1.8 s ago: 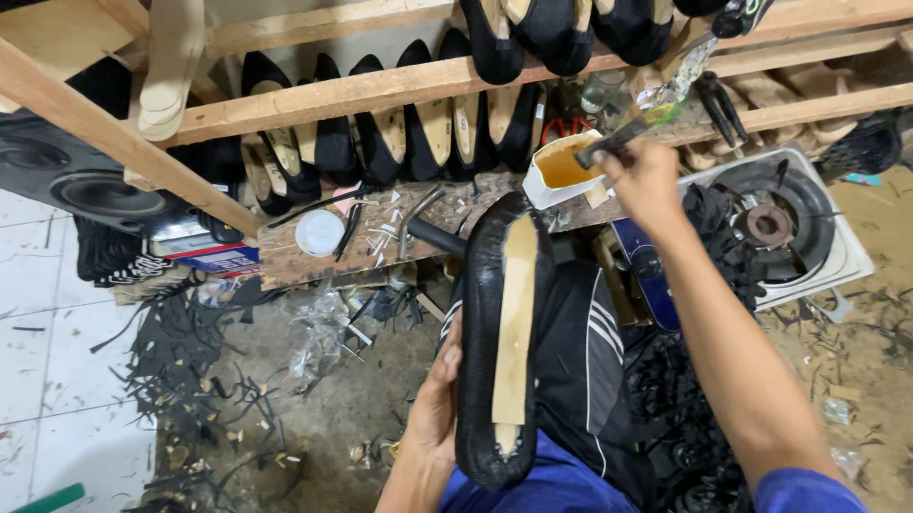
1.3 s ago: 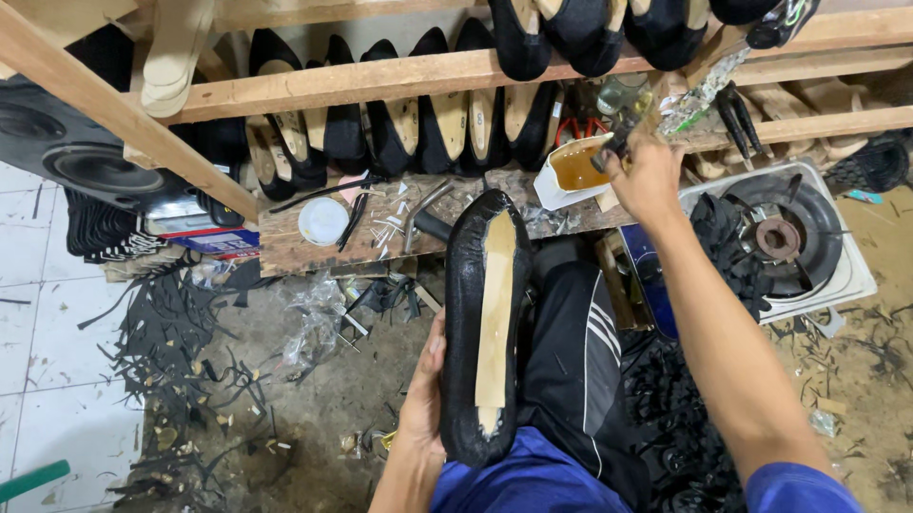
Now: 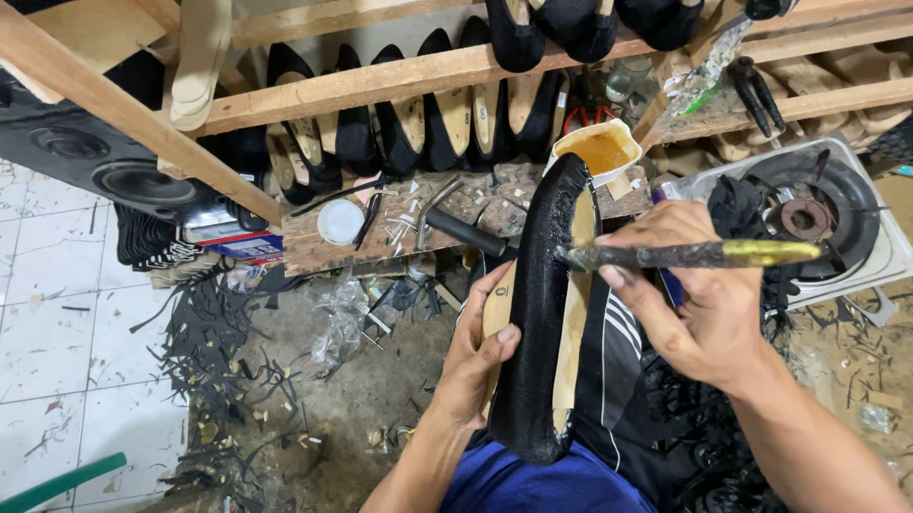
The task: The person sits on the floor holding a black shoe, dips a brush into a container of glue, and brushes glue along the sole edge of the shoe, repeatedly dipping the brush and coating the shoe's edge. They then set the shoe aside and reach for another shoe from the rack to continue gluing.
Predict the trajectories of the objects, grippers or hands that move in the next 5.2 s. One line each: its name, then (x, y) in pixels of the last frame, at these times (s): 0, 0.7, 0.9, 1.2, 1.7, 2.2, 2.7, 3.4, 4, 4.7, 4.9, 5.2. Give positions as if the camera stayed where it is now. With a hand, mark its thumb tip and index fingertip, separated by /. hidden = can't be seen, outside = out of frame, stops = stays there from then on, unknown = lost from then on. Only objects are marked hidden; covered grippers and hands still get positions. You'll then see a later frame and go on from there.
black shoe on a wooden last: (546, 311) (545, 307) (549, 310) (548, 309) (546, 306) (553, 307) (540, 295) (477, 276) (521, 261) (553, 279) stops
glue brush with yellow-tipped handle: (688, 255) (664, 320) (687, 294) (681, 323) (685, 344) (680, 355) (689, 390) (625, 121) (666, 224) (698, 286) (704, 270) (687, 307)
left hand: (521, 333)/(517, 264) (518, 332)/(513, 264) (521, 337)/(518, 266) (521, 335)/(515, 264) (518, 332)/(515, 263) (525, 331)/(521, 263) (515, 322)/(512, 258) (444, 310)/(460, 271) (489, 290)/(498, 243) (525, 323)/(519, 253) stops
right hand: (610, 262)/(612, 235) (613, 300)/(599, 277) (625, 276)/(613, 260) (617, 286)/(601, 274) (615, 301)/(604, 295) (611, 313)/(601, 295) (633, 340)/(603, 335) (610, 152)/(621, 151) (595, 246)/(598, 223) (618, 288)/(616, 266) (621, 272)/(621, 251) (615, 314)/(608, 291)

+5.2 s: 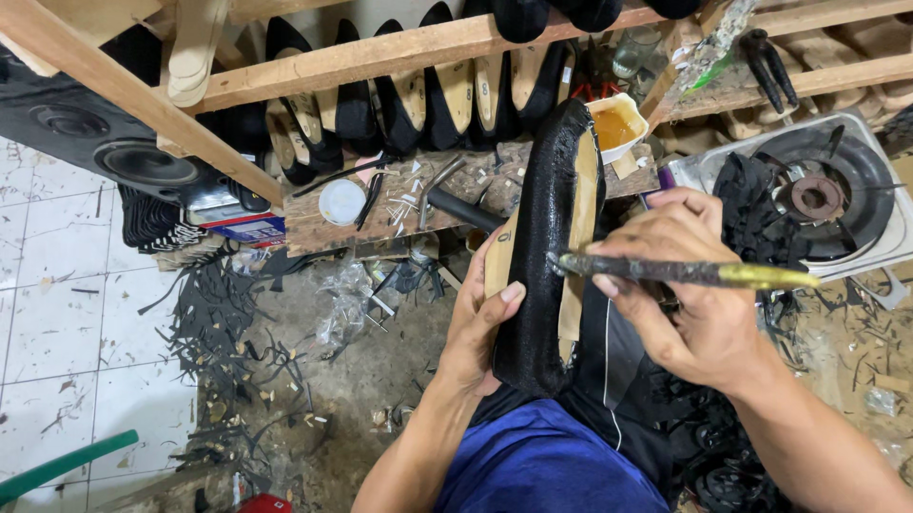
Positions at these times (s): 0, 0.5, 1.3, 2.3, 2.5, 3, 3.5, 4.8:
black shoe on a wooden last: (548, 249) (542, 247) (540, 245) (550, 255) (547, 257) (562, 280) (521, 313) (507, 267)
glue brush with yellow-tipped handle: (682, 271) (676, 320) (665, 360) (678, 351) (678, 445) (731, 294) (740, 175) (657, 91)
left hand: (517, 290)/(514, 224) (510, 288)/(510, 226) (508, 281)/(505, 222) (520, 295)/(518, 230) (519, 297)/(515, 234) (520, 324)/(531, 251) (477, 318)/(501, 298) (483, 299)/(465, 266)
right hand: (609, 280)/(602, 255) (594, 316)/(589, 291) (600, 332)/(586, 314) (620, 327)/(606, 308) (606, 385)/(592, 362) (632, 296)/(636, 268) (682, 197)/(685, 185) (633, 124)/(651, 123)

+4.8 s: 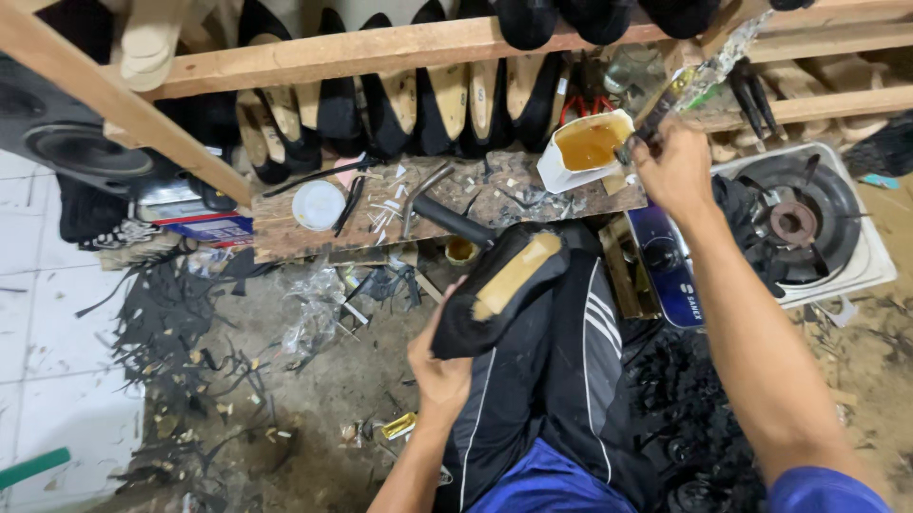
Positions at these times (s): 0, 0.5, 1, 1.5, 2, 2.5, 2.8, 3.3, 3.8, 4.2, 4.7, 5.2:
black shoe on a wooden last: (501, 289) (568, 284) (587, 293) (583, 299) (586, 306) (582, 301) (583, 302) (585, 309) (598, 324) (600, 327) (602, 336) (601, 348)
glue brush with yellow-tipped handle: (656, 111) (740, 320) (811, 326) (822, 369) (817, 346) (816, 410) (816, 381) (808, 460) outside (805, 423) (806, 481) (809, 479)
left hand: (474, 323)/(456, 287) (553, 335)/(541, 306) (572, 354)/(561, 327) (564, 362)/(558, 337) (570, 366)/(560, 335) (566, 360)/(554, 324) (567, 356)/(555, 322) (569, 360)/(558, 323) (573, 365)/(565, 318) (573, 367)/(568, 319) (572, 370)/(570, 317) (569, 376)/(574, 314)
right hand: (630, 143)/(648, 143) (642, 317)/(654, 289) (676, 336)/(684, 304) (683, 386)/(677, 357) (682, 371)/(686, 338) (680, 417)/(681, 378) (673, 387)/(676, 357) (670, 429)/(672, 396) (664, 434)/(672, 412) (680, 402)/(685, 373) (675, 427)/(674, 402) (680, 412)/(685, 397)

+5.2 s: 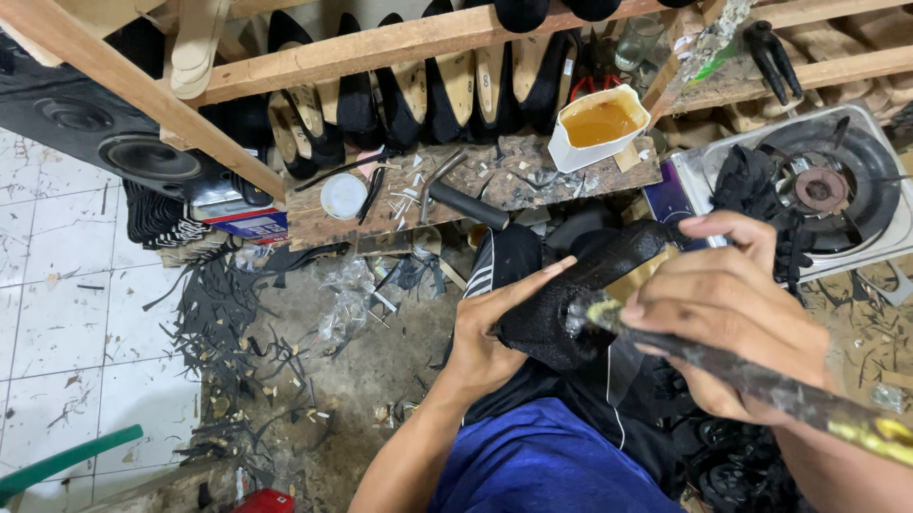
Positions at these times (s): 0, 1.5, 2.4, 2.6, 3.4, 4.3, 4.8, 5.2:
black shoe on a wooden last: (585, 295) (571, 308) (554, 317) (554, 318) (549, 322) (515, 324) (518, 302) (497, 300)
glue brush with yellow-tipped handle: (745, 379) (722, 405) (702, 320) (694, 354) (699, 363) (767, 269) (780, 153) (641, 89)
left hand: (559, 323)/(558, 264) (560, 345)/(564, 267) (499, 286)/(518, 246) (502, 287)/(520, 244) (496, 285)/(515, 246) (478, 252)/(526, 257) (464, 235)/(513, 234) (445, 263)/(485, 256)
right hand: (638, 332)/(641, 319) (622, 341)/(620, 320) (622, 271)/(624, 250) (603, 285)/(607, 262) (597, 297)/(597, 267) (726, 303)/(741, 273) (712, 177)/(721, 156) (617, 123)/(629, 117)

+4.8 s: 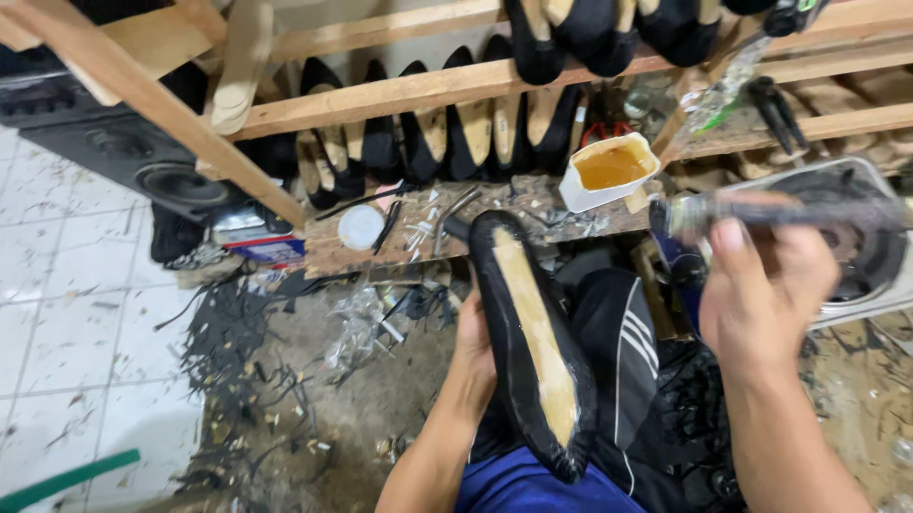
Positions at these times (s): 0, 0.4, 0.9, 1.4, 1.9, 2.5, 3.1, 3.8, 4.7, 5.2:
black shoe on a wooden last: (531, 342) (510, 339) (493, 319) (509, 310) (535, 325) (532, 342) (533, 345) (534, 346) (536, 353) (529, 349)
glue brush with yellow-tipped handle: (792, 214) (653, 140) (644, 131) (652, 141) (695, 264) (707, 306) (675, 346) (683, 348) (640, 370) (626, 389)
left hand: (480, 274)/(527, 274) (459, 300)/(499, 294) (447, 282)/(504, 276) (469, 273)/(491, 253) (497, 297)/(507, 255) (502, 328)/(495, 267) (500, 327)/(500, 269) (502, 329)/(503, 271) (496, 317)/(516, 269) (487, 308)/(513, 267)
right hand: (725, 233)/(733, 212) (629, 171)/(641, 165) (624, 159)/(638, 159) (638, 161)/(657, 160) (605, 233)/(620, 207) (613, 271)/(623, 247) (596, 288)/(603, 265) (601, 290)/(605, 271) (585, 305)/(585, 281) (575, 324)/(574, 303)

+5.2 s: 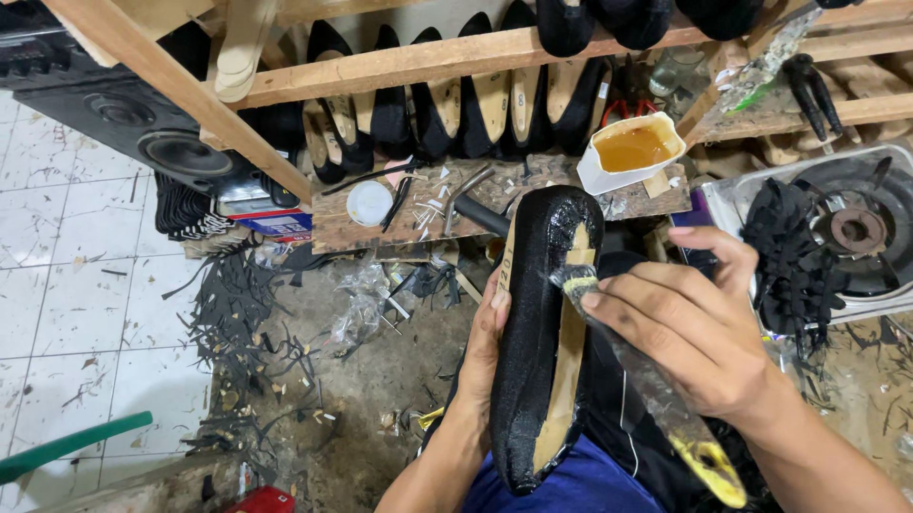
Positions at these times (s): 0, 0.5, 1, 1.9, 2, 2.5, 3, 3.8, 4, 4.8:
black shoe on a wooden last: (545, 336) (547, 337) (547, 338) (547, 336) (544, 335) (513, 324) (513, 312) (544, 320) (550, 326) (538, 322)
glue brush with yellow-tipped handle: (651, 385) (649, 373) (676, 355) (676, 341) (645, 338) (679, 122) (678, 116) (673, 303) (682, 317) (643, 373)
left hand: (504, 294)/(531, 250) (506, 291)/(534, 250) (510, 293)/(535, 251) (511, 291)/(540, 255) (503, 282)/(543, 254) (472, 281)/(527, 277) (475, 278)/(525, 274) (513, 297)/(522, 262) (515, 300)/(524, 264) (502, 299)/(513, 261)
right hand: (598, 314)/(599, 293) (598, 308)/(599, 290) (607, 290)/(608, 270) (606, 291)/(602, 272) (610, 282)/(601, 261) (660, 146)/(678, 144) (664, 144)/(680, 140) (614, 282)/(615, 258) (616, 272)/(618, 254) (598, 336)/(589, 313)

